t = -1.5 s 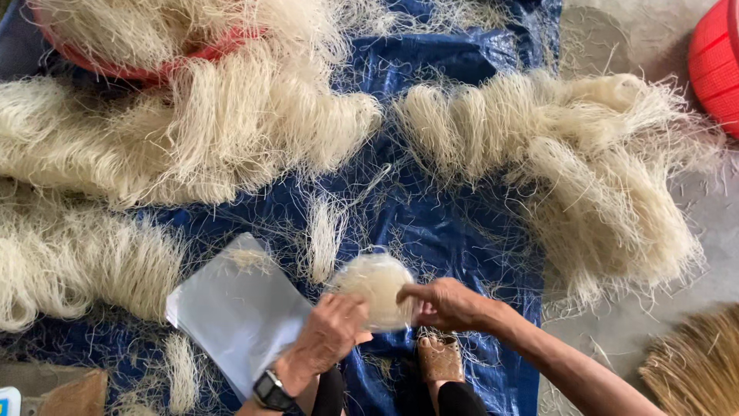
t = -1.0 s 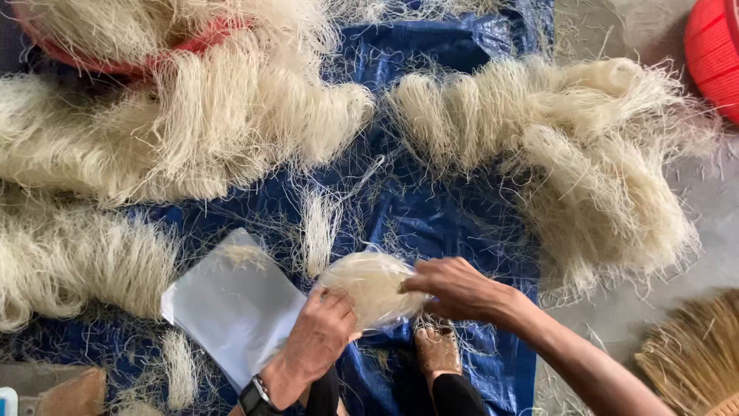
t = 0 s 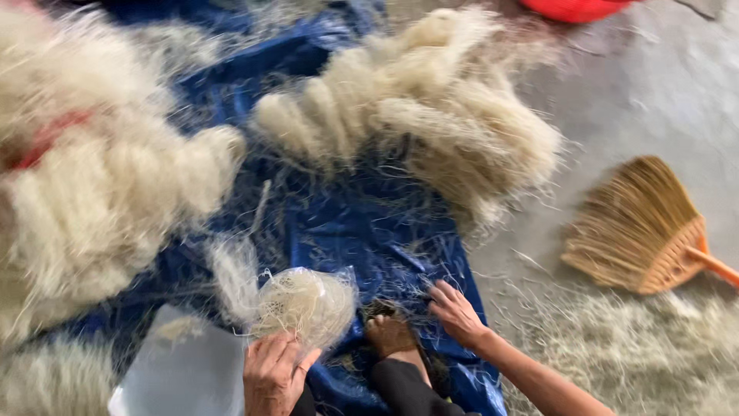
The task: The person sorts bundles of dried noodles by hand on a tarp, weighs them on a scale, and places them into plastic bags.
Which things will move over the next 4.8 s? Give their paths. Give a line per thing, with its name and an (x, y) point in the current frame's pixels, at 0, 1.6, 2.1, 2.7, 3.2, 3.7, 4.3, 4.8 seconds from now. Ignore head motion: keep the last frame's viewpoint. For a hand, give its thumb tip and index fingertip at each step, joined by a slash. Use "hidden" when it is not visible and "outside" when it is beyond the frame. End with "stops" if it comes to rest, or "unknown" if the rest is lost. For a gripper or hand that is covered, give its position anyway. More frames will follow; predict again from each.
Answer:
clear plastic bag filled with noodles: (303, 307) (365, 279) (370, 286) (366, 276) (371, 278) (377, 275) (372, 275) (369, 277)
tuft of broken noodle strands: hidden hidden hidden (469, 314) (409, 295) (373, 277) hidden hidden
left hand: (320, 352)/(300, 351) (368, 322)/(358, 302) (373, 313)/(374, 294) (371, 313)/(366, 285) (385, 310)/(382, 287) (373, 302)/(375, 294) (368, 313)/(361, 322) (377, 325)/(369, 314)
right hand: (438, 313)/(431, 311) (557, 332)/(553, 332) (535, 322)/(528, 319) (475, 303)/(464, 297) (413, 280)/(410, 275) (391, 289)/(380, 291) (387, 302)/(368, 300) (392, 309)/(383, 314)

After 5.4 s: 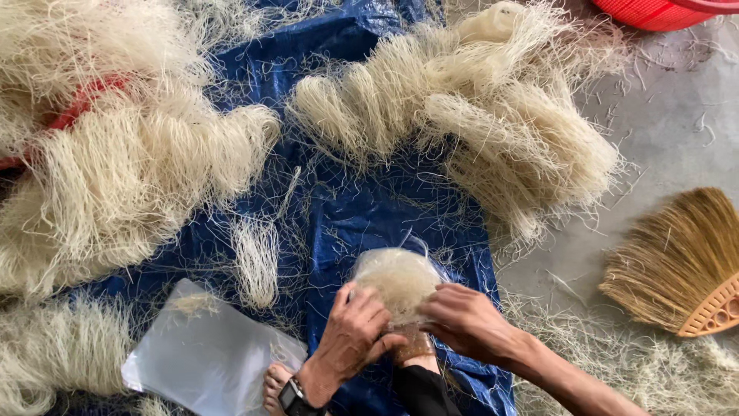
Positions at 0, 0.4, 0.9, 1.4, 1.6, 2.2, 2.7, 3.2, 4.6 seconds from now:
clear plastic bag filled with noodles: (397, 285) (391, 285) (381, 286) (383, 288) (381, 285) (383, 284) (378, 281) (376, 279) (396, 286)
left hand: (408, 338)/(385, 320) (401, 300)/(374, 290) (397, 317)/(401, 303) (384, 321)/(382, 312) (380, 324)/(378, 310) (383, 321)/(379, 314) (384, 329)/(382, 325) (387, 335)/(373, 336) (372, 330)/(360, 324)
right hand: (424, 314)/(425, 307) (417, 274)/(418, 273) (406, 353)/(402, 312) (398, 363)/(387, 347) (393, 373)/(378, 359) (398, 370)/(371, 360) (403, 368)/(383, 366) (414, 378)/(395, 374) (445, 284)/(448, 293)

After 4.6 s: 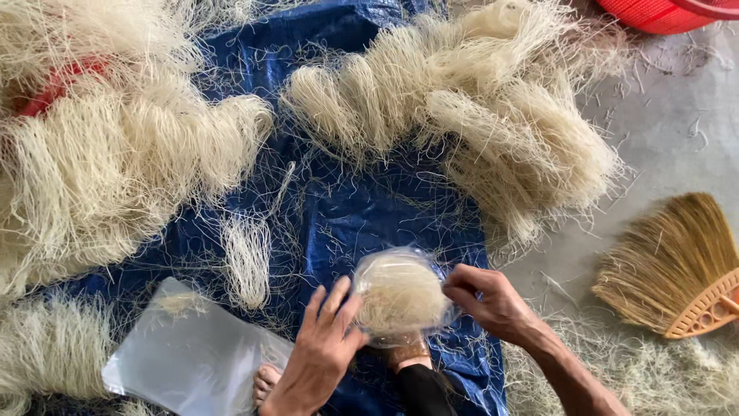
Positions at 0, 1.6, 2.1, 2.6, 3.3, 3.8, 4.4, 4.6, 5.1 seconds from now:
clear plastic bag filled with noodles: (400, 296) outside outside outside hidden hidden hidden hidden hidden
small white noodle bundle: (245, 261) (245, 261) (245, 261) (245, 261) (245, 261) (256, 259) (348, 276) (343, 269) (346, 282)
left hand: (370, 336)/(357, 331) (392, 375)/(386, 310) unknown
right hand: (444, 290)/(448, 299) (577, 388)/(560, 393) outside (731, 372)/(712, 362) (371, 307)/(375, 315) (269, 303)/(273, 294) (357, 320)/(362, 329) (379, 306)/(372, 315) (374, 311)/(380, 329)

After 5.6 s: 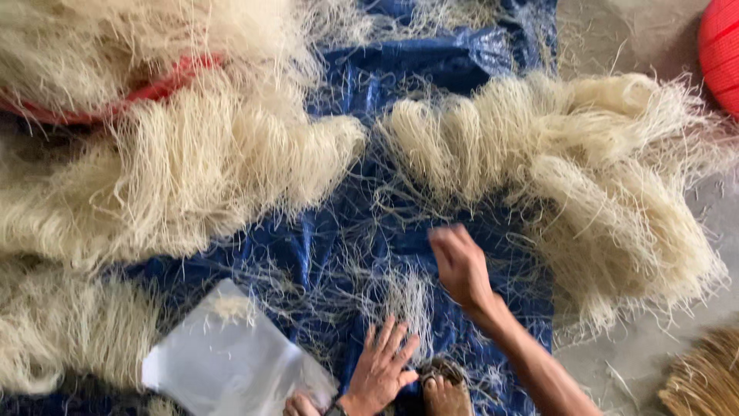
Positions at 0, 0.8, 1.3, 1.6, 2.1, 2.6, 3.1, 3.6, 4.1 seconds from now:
long cream noodle bundle: (413, 141) (412, 134) (405, 158) (476, 136) (426, 178) (374, 167) (296, 262) (295, 302) (328, 294)
left hand: (415, 380)/(418, 339) (425, 382)/(421, 342) (393, 188)/(405, 139) (364, 175)/(380, 160) (421, 193)/(429, 164) (342, 180)/(344, 150) (243, 312)/(232, 301) (291, 358)/(265, 352) (334, 351)/(337, 340)
right hand: (435, 244)/(430, 243) (403, 139)/(415, 121) (404, 171)/(415, 150) (479, 144)/(494, 130) (424, 189)/(431, 157) (433, 183)/(432, 178) (436, 208)/(425, 196) (324, 375)/(314, 360) (347, 362)/(350, 349)

